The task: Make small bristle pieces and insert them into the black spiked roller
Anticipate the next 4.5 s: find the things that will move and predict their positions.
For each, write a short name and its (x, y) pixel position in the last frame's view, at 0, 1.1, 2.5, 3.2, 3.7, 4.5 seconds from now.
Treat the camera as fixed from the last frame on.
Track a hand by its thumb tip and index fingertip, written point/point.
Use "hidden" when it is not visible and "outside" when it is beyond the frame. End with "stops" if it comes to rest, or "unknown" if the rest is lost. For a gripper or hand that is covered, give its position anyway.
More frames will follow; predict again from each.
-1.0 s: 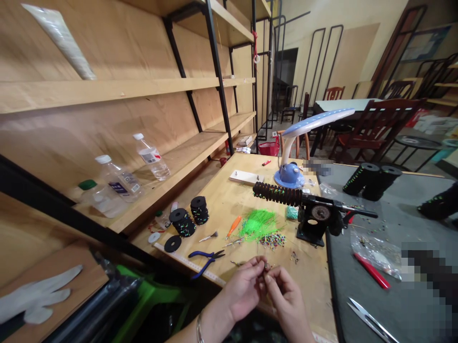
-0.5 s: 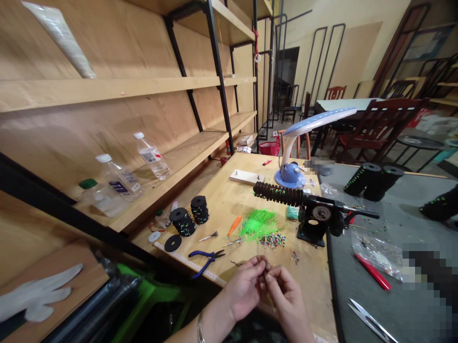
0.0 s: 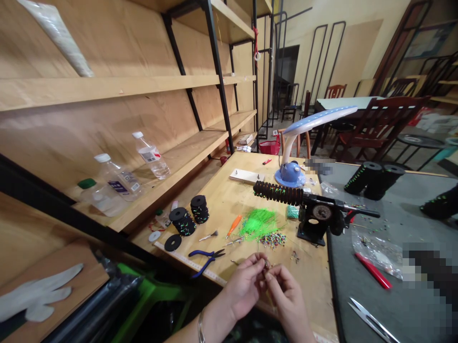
left hand: (266, 260)/(265, 258) (267, 260)/(265, 258) (269, 268)/(267, 261) (267, 258)/(256, 257) (268, 266)/(266, 265) (267, 310)/(255, 290)
right hand: (265, 273)/(266, 283) (265, 274)/(266, 282) (271, 267)/(270, 278) (269, 267)/(270, 277) (270, 275)/(272, 287) (284, 271)/(284, 278)

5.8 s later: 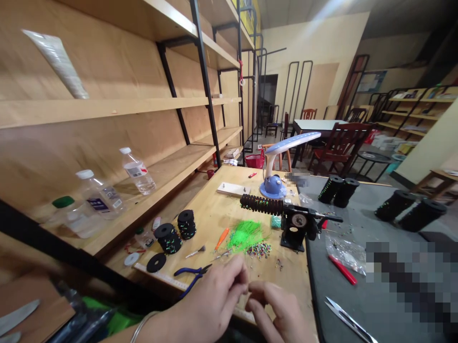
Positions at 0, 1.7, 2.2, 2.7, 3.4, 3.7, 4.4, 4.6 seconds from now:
dark gray bristle tuft with white stem: (201, 249) (201, 249) (215, 260) (236, 278) (264, 297) (265, 299) (255, 295) (254, 294)
left hand: (242, 288)/(245, 292) (260, 278)/(263, 266) (199, 251)/(203, 247) (239, 280)/(237, 280) (273, 299)/(265, 306) (274, 302)/(265, 307) (271, 297)/(264, 302) (270, 297)/(262, 301)

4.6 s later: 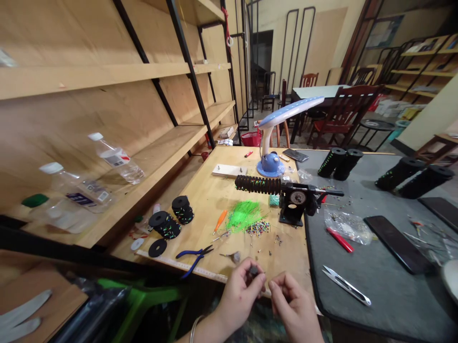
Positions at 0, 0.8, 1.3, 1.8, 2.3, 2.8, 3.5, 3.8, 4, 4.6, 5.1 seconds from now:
dark gray bristle tuft with white stem: (253, 272) (257, 279) (259, 281) (257, 277) (254, 275) (255, 276) (255, 277) (256, 280) (258, 282) (257, 276) (252, 273)
thin line with tiny bristle piece: (268, 283) (267, 282) (265, 277) (267, 279) (267, 280) (266, 279) (265, 278) (264, 279) (264, 279) (271, 271) (266, 274)
left hand: (269, 274)/(262, 278) (259, 277)/(263, 281) (258, 280)/(263, 283) (261, 278)/(262, 282) (259, 273)/(260, 279) (259, 275)/(260, 280) (261, 277)/(261, 282) (260, 282)/(264, 288) (262, 282)/(261, 292) (266, 283)/(263, 286) (264, 278)/(263, 280)
right hand: (269, 279)/(272, 296) (268, 279)/(272, 296) (267, 276)/(269, 291) (269, 276)/(271, 291) (268, 278)/(271, 294) (267, 276)/(270, 292) (265, 278)/(267, 292) (265, 278)/(263, 283) (265, 278)/(264, 285) (272, 269)/(272, 278) (267, 273)/(265, 278)

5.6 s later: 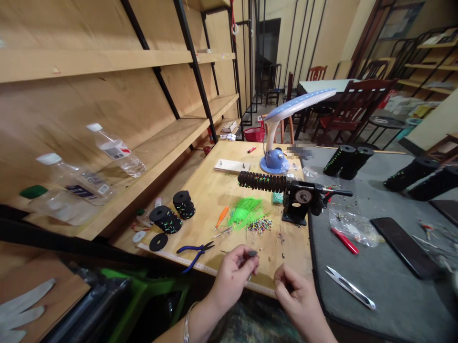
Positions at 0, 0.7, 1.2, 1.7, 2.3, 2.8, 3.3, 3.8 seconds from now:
dark gray bristle tuft with white stem: (252, 254) (256, 265) (260, 270) (264, 270) (261, 266) stops
thin line with tiny bristle piece: (276, 279) (273, 269) (270, 265) (270, 267) (271, 268) (272, 263) (271, 272) (269, 271)
left hand: (261, 257)/(257, 260) (265, 269)/(259, 272) (271, 271)/(263, 277) (275, 272)/(267, 277) (271, 268)/(266, 271) (269, 267)/(263, 273) (262, 268)/(257, 274) (261, 268)/(257, 276)
right hand: (276, 282)/(279, 290) (272, 266)/(274, 276) (270, 266)/(270, 275) (268, 265)/(268, 273) (270, 266)/(271, 275) (272, 262)/(273, 270) (269, 272)/(270, 281) (267, 273)/(269, 282)

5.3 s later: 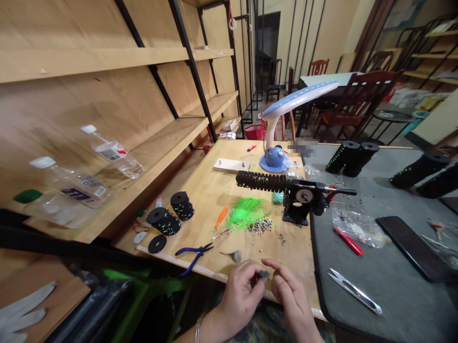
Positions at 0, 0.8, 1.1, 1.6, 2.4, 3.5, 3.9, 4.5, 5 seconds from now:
dark gray bristle tuft with white stem: (263, 274) (263, 275) (263, 274) (262, 272) (253, 266) (253, 260) (237, 251) (251, 258) (248, 270)
thin line with tiny bristle piece: (274, 274) (270, 272) (270, 271) (268, 269) (268, 272) (270, 278) (278, 273) (272, 272) (264, 274)
left hand: (263, 277)/(267, 280) (266, 276)/(270, 282) (265, 277)/(269, 282) (262, 275)/(266, 280) (261, 274)/(262, 264) (259, 262)/(260, 268) (247, 253)/(249, 254) (271, 263)/(266, 269) (262, 268)/(264, 276)
right hand: (276, 273)/(263, 262) (271, 269)/(258, 267) (269, 270)/(262, 274) (269, 268)/(268, 279) (273, 273)/(269, 279) (271, 277)/(273, 290) (280, 271)/(283, 285) (274, 275)/(276, 286) (264, 275)/(268, 287)

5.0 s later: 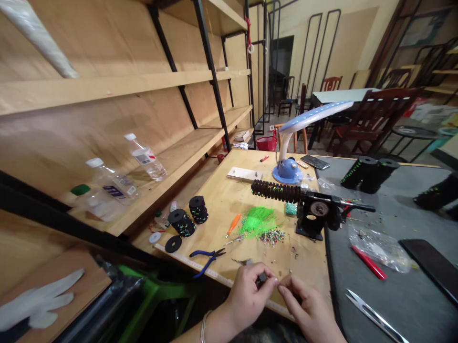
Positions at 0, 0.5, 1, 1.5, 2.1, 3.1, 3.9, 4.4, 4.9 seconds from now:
dark gray bristle tuft with white stem: (262, 277) (208, 234) stops
light gray bristle tuft with wire stem: (247, 262) (247, 262) (247, 267) (270, 279) (275, 284) (271, 279) (265, 274) (266, 275) (268, 281)
left hand: (276, 277)/(277, 286) (207, 237)/(211, 229) (239, 270)/(251, 262) (280, 290)/(274, 286) (287, 294)/(278, 292) (286, 286)/(279, 292) (280, 278)/(272, 286) (280, 279)/(273, 287) (279, 283)/(273, 290)
right hand: (278, 285)/(281, 299) (282, 280)/(281, 291) (280, 280)/(281, 292) (286, 279)/(283, 288) (285, 281)/(282, 288) (287, 280)/(284, 288) (285, 285)/(284, 296) stops

